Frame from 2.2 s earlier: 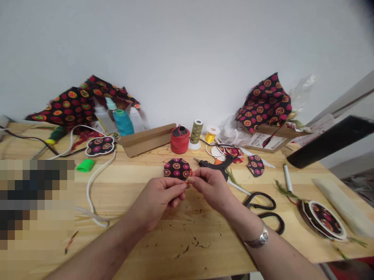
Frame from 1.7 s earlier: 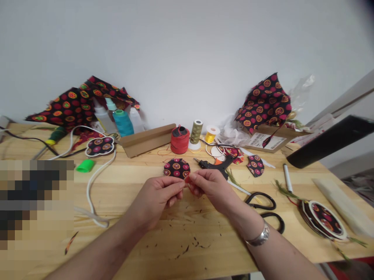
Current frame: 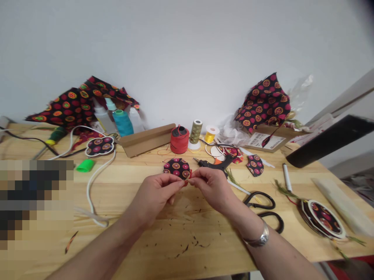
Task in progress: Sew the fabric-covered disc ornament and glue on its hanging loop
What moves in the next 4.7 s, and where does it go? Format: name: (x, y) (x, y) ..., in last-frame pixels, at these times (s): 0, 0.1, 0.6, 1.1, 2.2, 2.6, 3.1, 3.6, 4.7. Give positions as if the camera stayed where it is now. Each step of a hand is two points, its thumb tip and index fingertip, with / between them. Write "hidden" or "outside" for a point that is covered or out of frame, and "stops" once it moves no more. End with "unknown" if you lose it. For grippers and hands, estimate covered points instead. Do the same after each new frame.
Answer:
left hand: (186, 182)/(187, 187) (187, 183)/(187, 187) (183, 188)/(190, 189) (184, 190)/(191, 188) (185, 186)/(191, 185) (185, 188)/(189, 191) (186, 187)/(188, 191) (187, 187)/(188, 190) (185, 181)/(185, 186)
right hand: (191, 180)/(190, 185) (191, 180)/(190, 185) (188, 178)/(191, 182) (188, 179)/(190, 182) (188, 184)/(187, 189) (188, 184)/(187, 189) (187, 183)/(187, 186) (187, 182)/(188, 185) (185, 185)/(189, 192)

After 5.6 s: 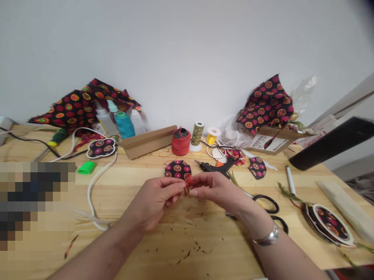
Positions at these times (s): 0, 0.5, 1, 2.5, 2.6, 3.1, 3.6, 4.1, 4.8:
left hand: (187, 184)/(187, 191) (190, 189)/(187, 198) (190, 192)/(191, 197) (185, 183)/(185, 185) (185, 183)/(184, 184) (186, 185)/(186, 184) (188, 184)/(187, 188) (188, 185)/(188, 190) (188, 185)/(188, 194)
right hand: (189, 193)/(184, 188) (189, 188)/(186, 186) (189, 187)/(192, 187) (189, 191)/(184, 193) (189, 192)/(186, 194) (190, 199)/(186, 198) (187, 180)/(190, 182) (186, 181)/(187, 188) (186, 189)/(181, 183)

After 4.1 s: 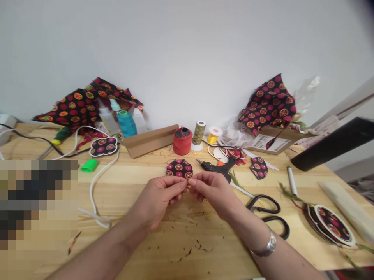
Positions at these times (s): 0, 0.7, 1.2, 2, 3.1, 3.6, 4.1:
left hand: (190, 183)/(190, 189) (189, 184)/(189, 192) (190, 183)/(189, 193) (189, 185)/(188, 197) (187, 183)/(188, 185) (189, 188)/(193, 189) (187, 191)/(193, 191)
right hand: (188, 179)/(189, 187) (188, 187)/(183, 182) (190, 185)/(186, 186) (191, 179)/(190, 187) (194, 181)/(192, 185) stops

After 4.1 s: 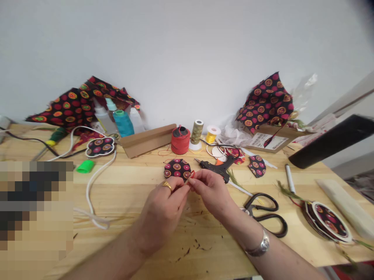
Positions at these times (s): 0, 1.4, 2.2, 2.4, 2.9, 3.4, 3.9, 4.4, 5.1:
short red knotted cord: (192, 176) (188, 182) (188, 181) (189, 181) (190, 181) (189, 181) stops
left hand: (185, 191)/(191, 190) (185, 188)/(191, 184) (186, 187)/(187, 196) (187, 187)/(186, 197) (189, 186)/(189, 194) (187, 182)/(185, 191) (185, 181)/(186, 188) (184, 178)/(185, 181) (185, 179)/(186, 186)
right hand: (189, 180)/(191, 184) (190, 185)/(186, 192) (189, 183)/(189, 192) (188, 183)/(186, 189) (191, 181)/(188, 187) (193, 181)/(186, 188) (191, 182)/(185, 185) (187, 188)/(183, 189) (191, 176)/(192, 191)

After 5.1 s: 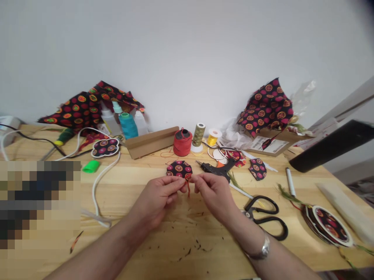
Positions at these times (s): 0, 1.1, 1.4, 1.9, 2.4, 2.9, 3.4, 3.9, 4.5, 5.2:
left hand: (187, 180)/(188, 187) (190, 185)/(192, 190) (190, 184)/(189, 192) (190, 185)/(190, 192) (192, 187)/(192, 192) (191, 186)/(189, 197) (190, 186)/(193, 190) (192, 188)/(192, 190) (188, 191)/(193, 191) (190, 188)/(192, 180)
right hand: (193, 177)/(193, 193) (186, 188)/(188, 178) (191, 179)/(190, 182) (188, 184)/(189, 179) (185, 189)/(182, 191) (189, 184)/(190, 187) (192, 180)/(192, 186) (195, 181)/(193, 186) (193, 180)/(194, 185) (194, 182)/(190, 187)

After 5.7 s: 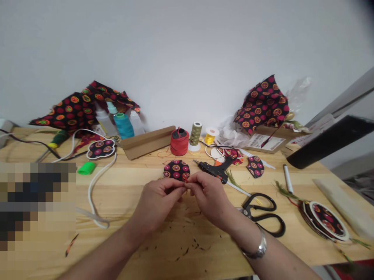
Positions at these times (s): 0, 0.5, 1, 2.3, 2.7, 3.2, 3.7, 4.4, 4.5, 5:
left hand: (185, 188)/(190, 186) (184, 183)/(185, 186) (184, 182)/(185, 185) (182, 178)/(183, 185) (184, 181)/(183, 192) (186, 183)/(185, 193) (186, 186)/(185, 196) (185, 184)/(184, 194) (185, 184)/(184, 194) (183, 180)/(188, 184)
right hand: (190, 183)/(187, 189) (188, 183)/(182, 182) (188, 182)/(186, 186) (191, 178)/(190, 178) (183, 187)/(187, 179) (184, 179)/(181, 191) (182, 186)/(180, 185) (184, 185)/(184, 184) (185, 184)/(185, 185) (191, 182)/(189, 186)

